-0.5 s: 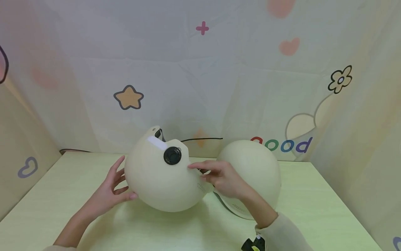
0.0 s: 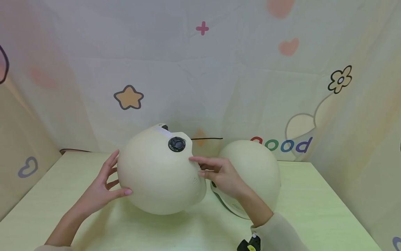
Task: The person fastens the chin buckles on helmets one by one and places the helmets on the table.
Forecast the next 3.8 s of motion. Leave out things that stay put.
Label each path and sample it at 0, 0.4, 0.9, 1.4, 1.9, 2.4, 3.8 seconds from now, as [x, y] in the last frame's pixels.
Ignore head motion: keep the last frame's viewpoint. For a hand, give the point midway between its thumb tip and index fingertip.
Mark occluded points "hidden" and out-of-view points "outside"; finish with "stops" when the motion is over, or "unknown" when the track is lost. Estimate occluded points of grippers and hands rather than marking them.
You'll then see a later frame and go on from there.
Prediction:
cream helmet: [161, 171] [163, 170] [170, 165] [176, 164] [178, 165] [174, 169] [166, 183]
left hand: [132, 167] [135, 169] [140, 169] [147, 165] stops
right hand: [197, 164] [200, 162] [207, 159] [212, 157] [215, 159] [210, 162] [200, 187]

